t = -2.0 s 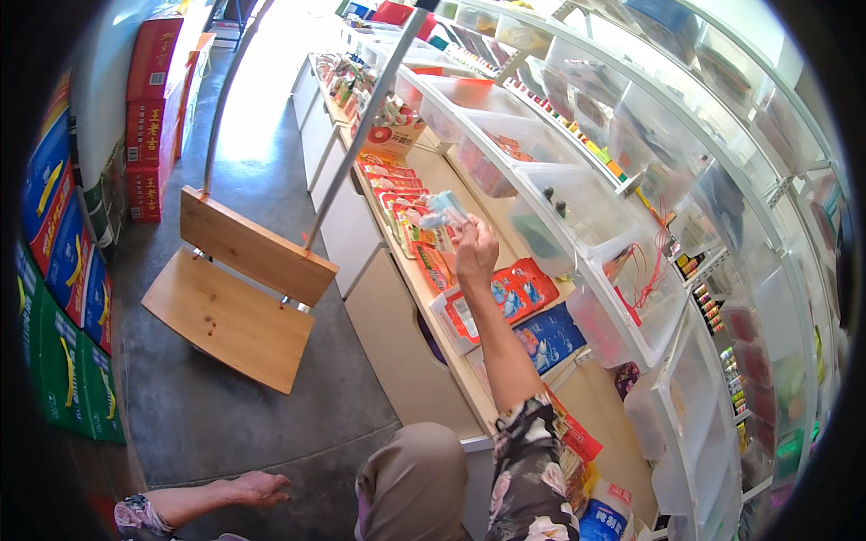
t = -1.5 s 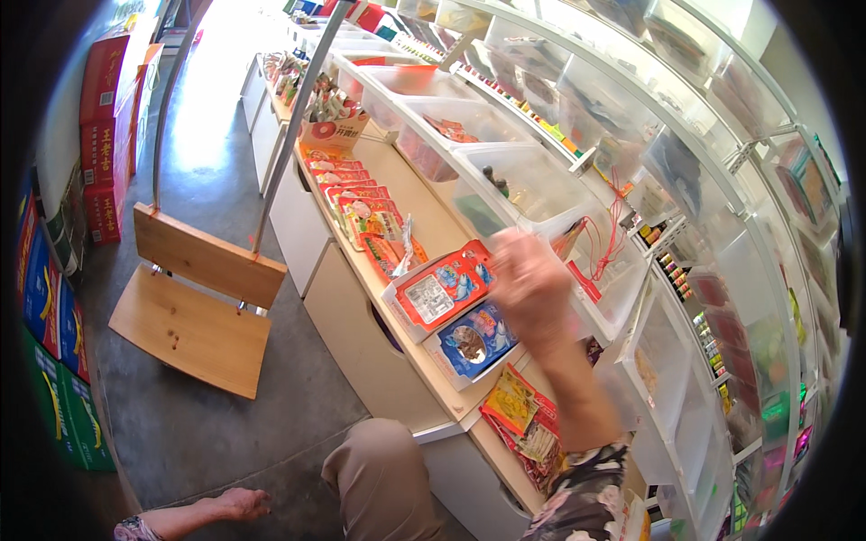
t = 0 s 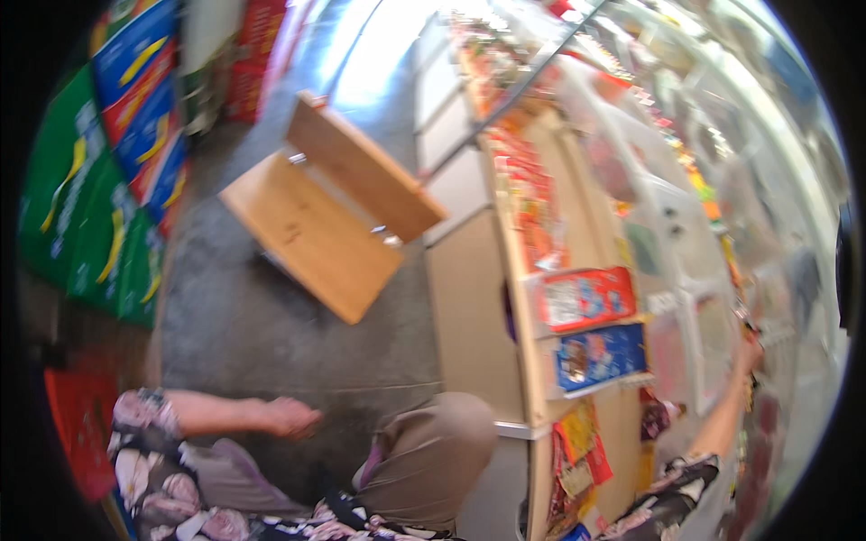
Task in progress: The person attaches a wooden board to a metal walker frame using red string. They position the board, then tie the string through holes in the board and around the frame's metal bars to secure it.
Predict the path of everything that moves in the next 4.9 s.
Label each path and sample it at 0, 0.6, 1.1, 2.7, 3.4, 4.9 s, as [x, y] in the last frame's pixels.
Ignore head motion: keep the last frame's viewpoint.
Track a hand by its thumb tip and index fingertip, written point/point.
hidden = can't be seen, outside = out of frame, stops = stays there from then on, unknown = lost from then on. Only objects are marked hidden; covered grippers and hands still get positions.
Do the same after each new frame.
red string: [743, 322] [741, 225] [570, 286] [289, 380] [291, 397] [278, 346]
left hand: [311, 437]/[308, 425] [314, 444]/[316, 431] [327, 448]/[329, 434] [291, 359]/[287, 351] [290, 374]/[298, 387] [255, 292]/[258, 309]
right hand: [746, 324]/[745, 337] [748, 252]/[743, 252] [554, 283]/[554, 264] [318, 389]/[304, 388] [310, 404]/[301, 403] [320, 373]/[305, 353]

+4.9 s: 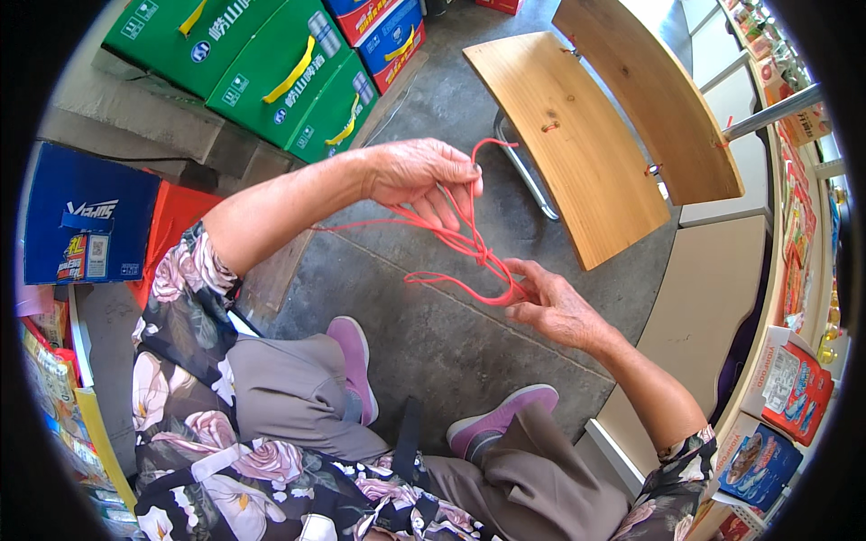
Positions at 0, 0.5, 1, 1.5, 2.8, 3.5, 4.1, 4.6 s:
red string: [476, 250] [442, 262] [447, 314] [472, 319] [444, 260] [466, 250] [460, 250] [458, 242]
left hand: [477, 171]/[472, 195] [451, 185]/[440, 209] [482, 206]/[465, 235] [510, 238]/[491, 259] [442, 219]/[428, 228] [459, 204]/[446, 211] [405, 202]/[406, 209] [379, 221]/[390, 229]
right hand: [512, 308]/[505, 274] [521, 292]/[512, 270] [532, 224]/[529, 191] [547, 176]/[530, 174] [472, 279]/[464, 288] [491, 254]/[485, 277] [483, 290]/[477, 281] [493, 282]/[486, 263]

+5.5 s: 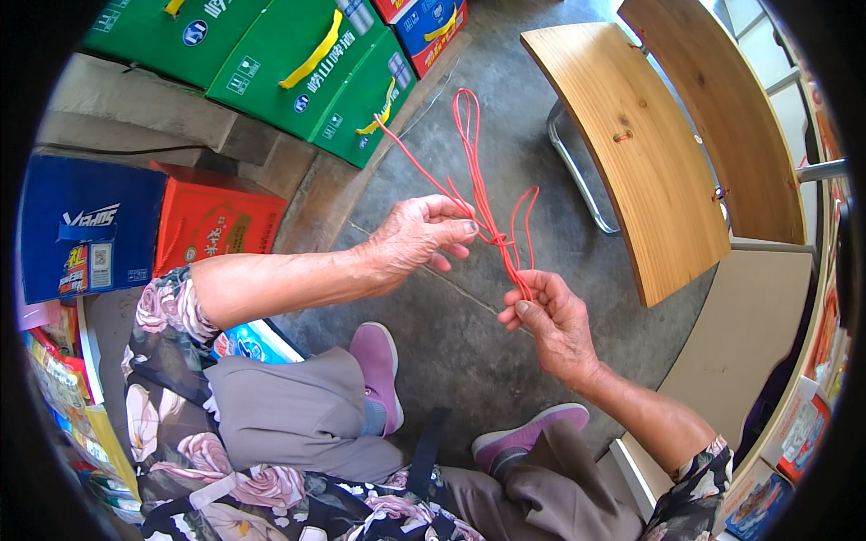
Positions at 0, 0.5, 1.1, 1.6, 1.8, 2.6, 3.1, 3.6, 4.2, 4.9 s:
red string: [498, 241] [501, 218] [460, 229] [432, 227] [421, 228] [409, 216] [424, 213] [437, 234] [449, 239] [450, 264]
left hand: [473, 228]/[471, 218] [490, 222]/[500, 228] [462, 240]/[475, 243] [424, 232]/[434, 229] [412, 221]/[428, 216] [405, 195]/[432, 205] [417, 199]/[435, 206] [425, 226]/[459, 226] [435, 258]/[457, 234] [434, 280]/[447, 277]
right hand: [518, 300]/[515, 277] [517, 289]/[507, 268] [516, 240]/[531, 202] [470, 156]/[477, 164] [477, 170]/[482, 185] [535, 219]/[511, 223] [543, 196]/[527, 210] [541, 182]/[528, 195] [542, 190]/[527, 204] [495, 211]/[485, 221]

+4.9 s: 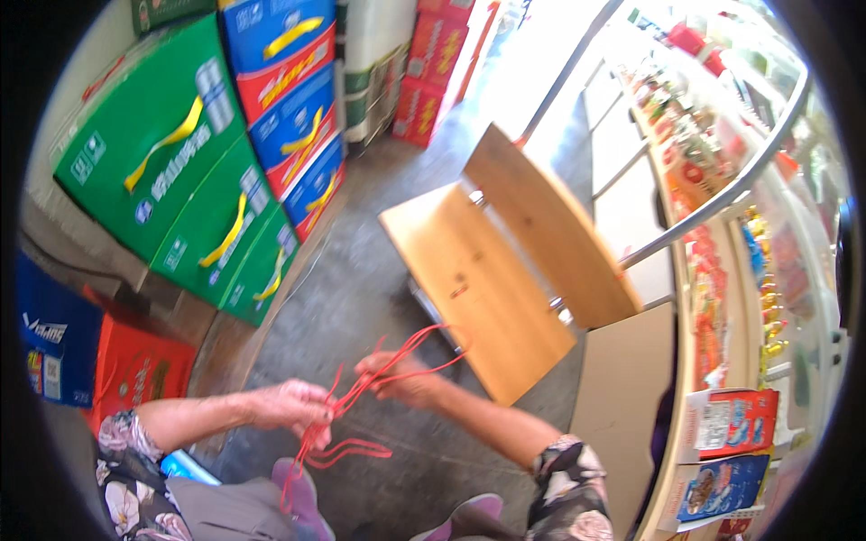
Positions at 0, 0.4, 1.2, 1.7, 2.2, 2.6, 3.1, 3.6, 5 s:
red string: [338, 404] [331, 388] [341, 395] [324, 371] [323, 370] [324, 382] [295, 378] [339, 471] [568, 446]
left hand: [328, 418]/[338, 415] [330, 405]/[337, 407] [345, 398]/[349, 406] [334, 360]/[333, 368] [328, 350]/[327, 360] [329, 354]/[330, 361] [296, 356]/[296, 361] [327, 436]/[326, 443] [577, 397]/[577, 383]
right hand: [367, 360]/[361, 368] [360, 306]/[356, 312] [341, 335]/[337, 347] [338, 413]/[358, 411] [332, 393]/[349, 397] [367, 461]/[382, 461] [460, 405]/[444, 403] [536, 376]/[525, 365] [636, 415]/[647, 389]

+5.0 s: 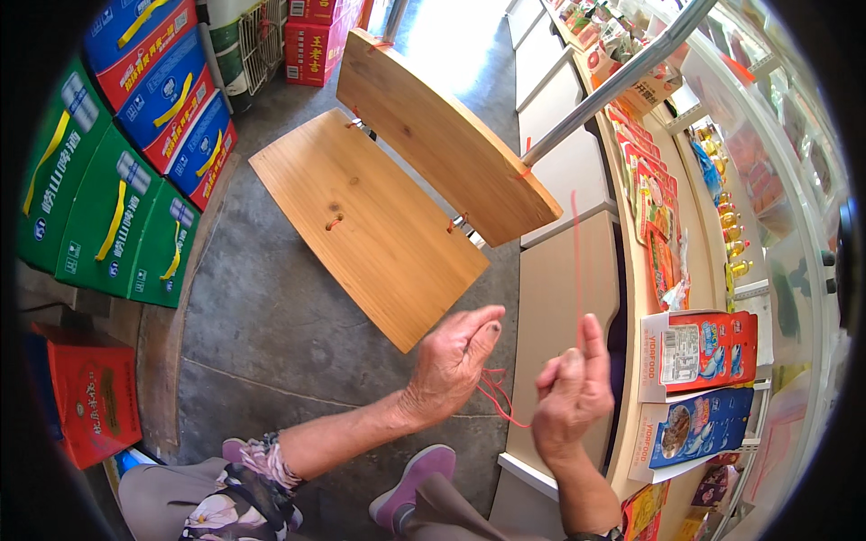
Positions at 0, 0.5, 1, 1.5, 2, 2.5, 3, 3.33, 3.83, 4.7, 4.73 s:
red string: [495, 392] [473, 385] [447, 335] [443, 340] [430, 348] [427, 350] [430, 344] [437, 344] [441, 353] [461, 368] [461, 367]
metal walker frame with wooden boards: [447, 138] [447, 138] [447, 138] [450, 145] [450, 135] [453, 133] [476, 151] [483, 169] [479, 170] [466, 169] [465, 166]
left hand: [497, 331]/[497, 315] [517, 260]/[519, 270] [483, 246]/[490, 267] [482, 253]/[493, 261] [442, 271]/[450, 275] [441, 267]/[448, 275] [483, 250]/[490, 263] [486, 251]/[491, 263] [484, 249]/[494, 261] [508, 243]/[517, 258] [507, 243]/[515, 257]
right hand: [575, 350]/[587, 315] [504, 340]/[516, 296] [565, 198]/[580, 176] [573, 161]/[544, 144] [583, 162]/[546, 156] [589, 159]/[550, 154] [586, 148]/[542, 147] [581, 147]/[537, 147] [571, 147]/[530, 147] stops

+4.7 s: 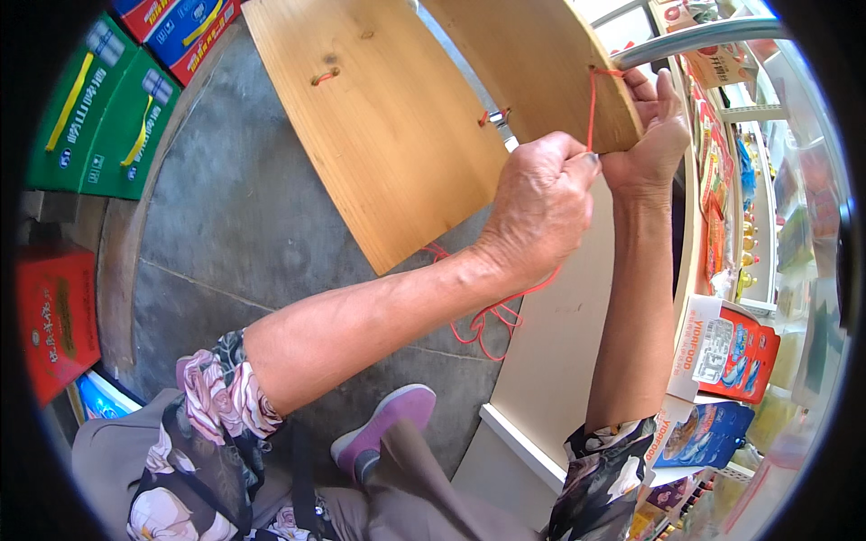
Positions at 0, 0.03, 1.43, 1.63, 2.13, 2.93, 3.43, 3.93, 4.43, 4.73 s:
red string: [490, 308] [491, 307] [366, 275] [286, 250] [233, 244] [150, 255] [191, 265] [204, 255] [226, 254] [228, 253]
metal walker frame with wooden boards: [530, 61] [531, 57] [430, 2] outside [355, 15] [365, 13] [373, 4] [313, 32] [285, 46] [282, 52]
left hand: [590, 155]/[594, 179] [589, 154]/[592, 176] [357, 92]/[371, 104] [295, 75]/[309, 81] [289, 55]/[292, 64] [291, 50]/[280, 58] [295, 55]/[281, 85] [170, 98]/[169, 102] [146, 136]/[153, 133] [129, 149]/[138, 134]
right hand: [664, 80]/[619, 61] [663, 80]/[618, 61] [452, 117]/[465, 64] [360, 139]/[390, 63] [357, 119]/[364, 91] [344, 119]/[360, 99] [346, 115]/[362, 94] [252, 169]/[255, 147] [248, 188]/[251, 171] [240, 194]/[251, 178]

